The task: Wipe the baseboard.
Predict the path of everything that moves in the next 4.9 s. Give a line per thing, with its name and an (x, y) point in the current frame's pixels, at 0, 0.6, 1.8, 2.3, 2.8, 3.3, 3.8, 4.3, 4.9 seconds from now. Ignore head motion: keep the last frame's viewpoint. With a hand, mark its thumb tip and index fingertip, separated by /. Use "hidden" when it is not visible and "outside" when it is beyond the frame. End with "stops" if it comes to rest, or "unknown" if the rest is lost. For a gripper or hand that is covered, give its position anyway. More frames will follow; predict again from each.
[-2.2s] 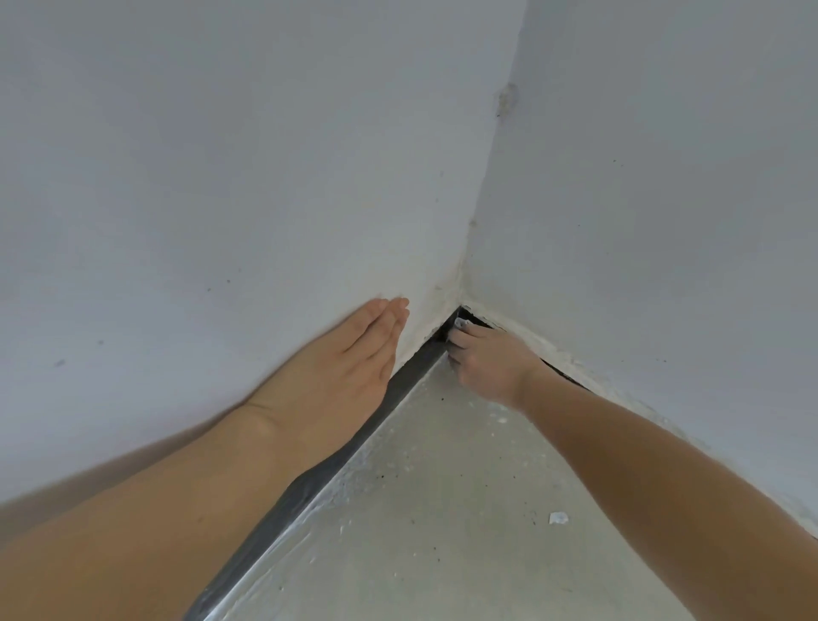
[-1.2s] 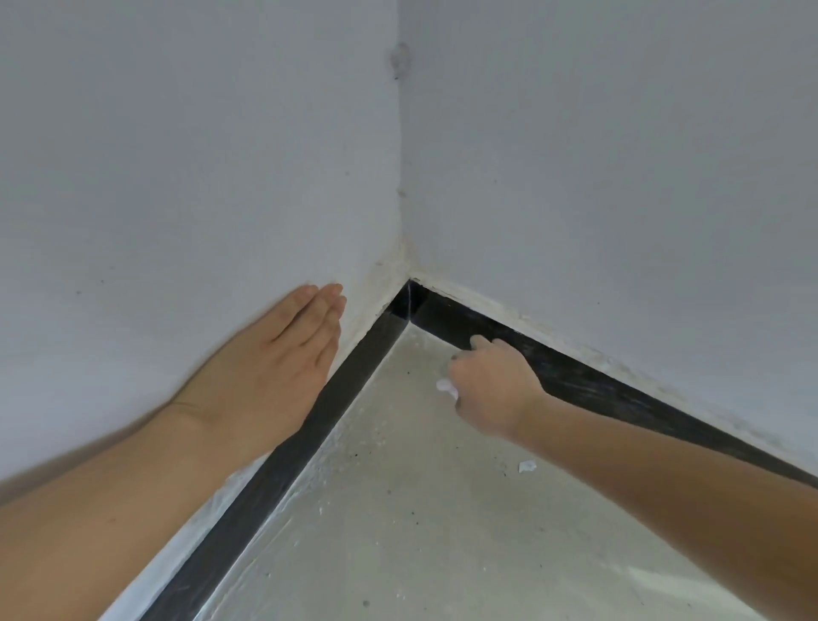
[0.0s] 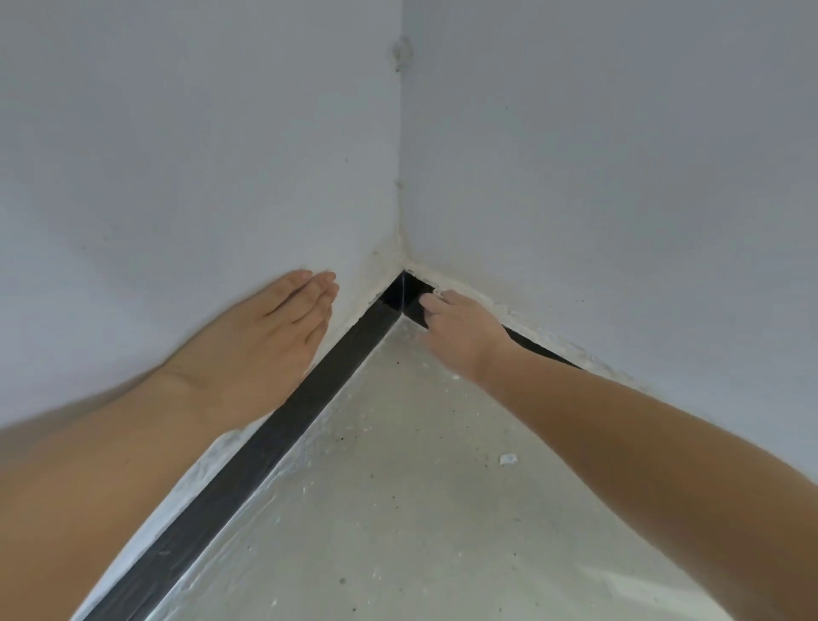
white rag: (438, 293) (445, 311) (504, 348) (492, 334) (567, 395) (583, 417) (542, 364) (567, 391) (522, 374)
left hand: (312, 356)/(343, 289) (300, 349)/(324, 287) (335, 348)/(345, 271) (343, 348)/(339, 269) (361, 342)/(347, 257) (494, 277)/(552, 167) (490, 279)/(545, 173) stops
right hand: (470, 358)/(465, 360) (462, 345)/(460, 349) (531, 394)/(532, 393) (490, 382)/(483, 389) (599, 438)/(593, 439) (586, 481)/(584, 488) (573, 410)/(566, 410) (557, 445)/(550, 448) (540, 425)/(538, 418)

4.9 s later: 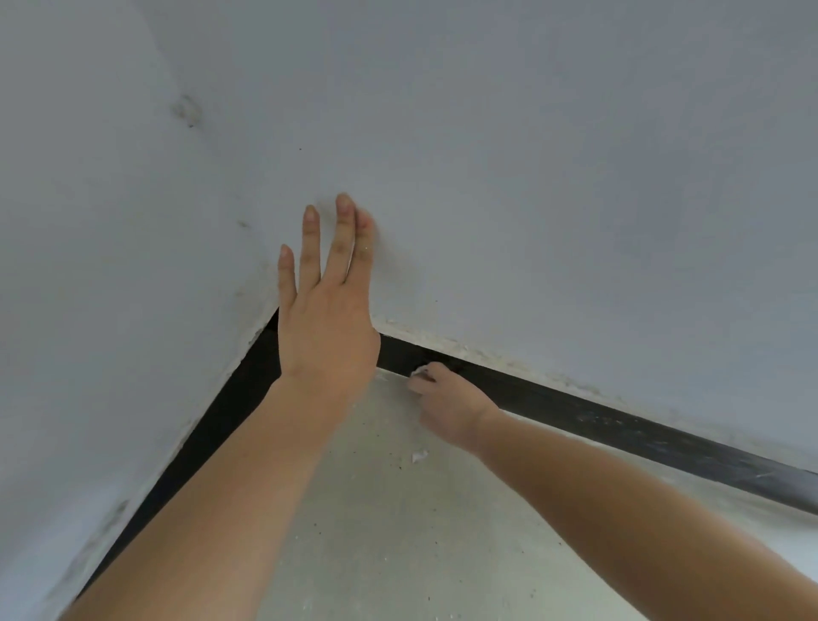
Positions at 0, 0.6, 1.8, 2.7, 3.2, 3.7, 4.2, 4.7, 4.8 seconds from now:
white rag: (421, 373) (516, 388) (577, 412) (609, 421) (628, 427) outside (695, 464) outside outside
left hand: (336, 301)/(355, 198) (480, 315)/(496, 206) (530, 300)/(500, 209) (542, 303)/(500, 210) (638, 331)/(663, 238) (694, 359)/(742, 272) (694, 360)/(736, 272) (693, 365)/(730, 273) (697, 369)/(733, 275)
right hand: (443, 416)/(443, 410) (540, 426)/(533, 422) (605, 451)/(584, 440) (667, 493)/(657, 486) (658, 460)/(638, 455) outside (680, 483)/(701, 475) outside outside

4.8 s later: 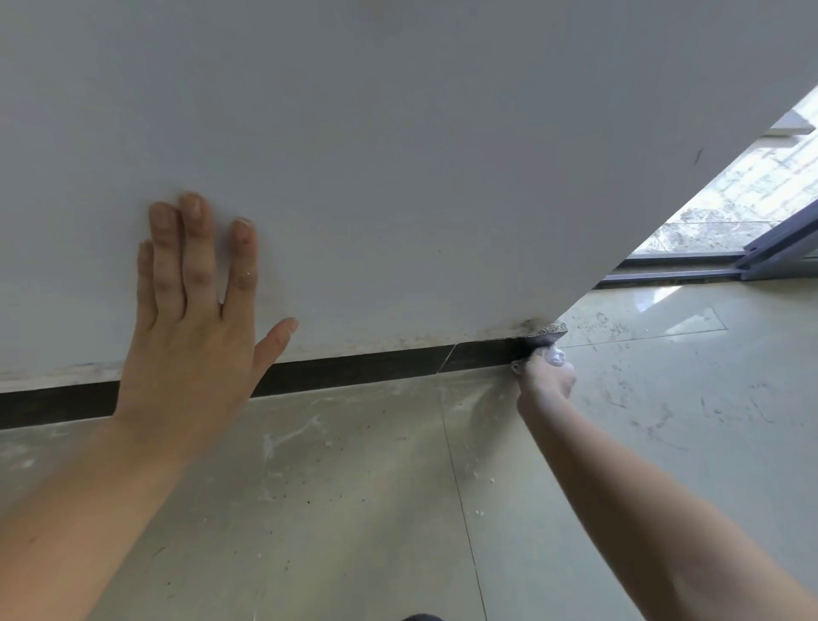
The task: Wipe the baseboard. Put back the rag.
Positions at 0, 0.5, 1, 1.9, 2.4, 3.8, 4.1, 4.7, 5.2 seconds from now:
white rag: (542, 359) (324, 412) (399, 374) (239, 402) (524, 358) hidden hidden hidden hidden
left hand: (292, 307)/(224, 211) (292, 309)/(227, 209) (279, 310)/(236, 216) (137, 322)/(127, 219) (158, 331)/(124, 220) unknown
right hand: (532, 351)/(531, 355) (326, 428)/(322, 408) (408, 354)/(405, 361) (231, 403)/(227, 406) (515, 361)/(526, 348) unknown

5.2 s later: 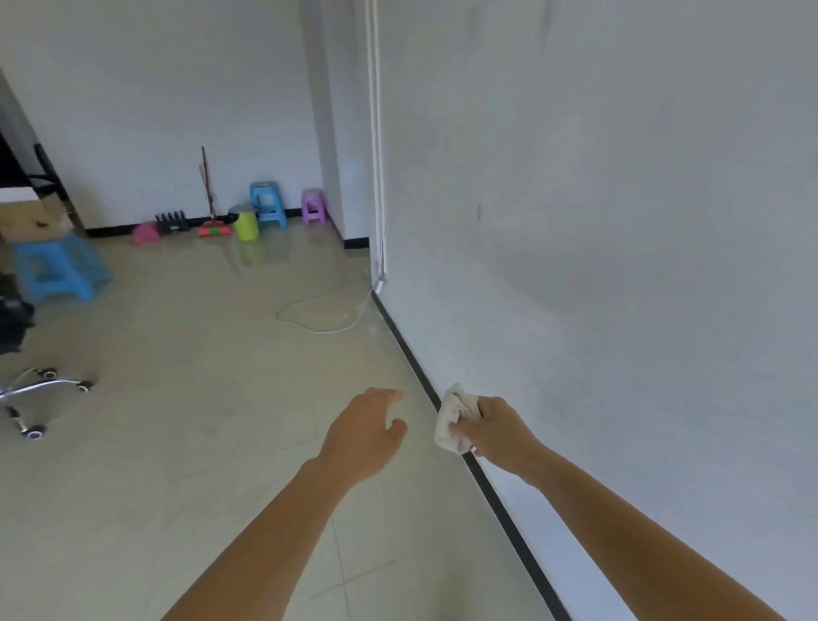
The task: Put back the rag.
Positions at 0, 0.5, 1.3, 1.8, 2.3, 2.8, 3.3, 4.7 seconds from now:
white rag: (455, 419) (377, 272) (253, 213) (237, 192) (215, 186) (228, 173) (234, 149) (286, 154)
left hand: (398, 413)/(402, 385) (349, 281)/(351, 272) (246, 206)/(250, 213) (226, 191)/(231, 193) (207, 186)/(210, 187) (222, 176)/(223, 175) (230, 158)/(232, 158) (282, 154)/(282, 153)
right hand: (465, 429)/(465, 441) (383, 278)/(382, 276) (252, 216)/(256, 213) (242, 188)/(241, 190) (222, 183)/(221, 187) (234, 168)/(236, 171) (237, 146)/(238, 146) (290, 154)/(289, 154)

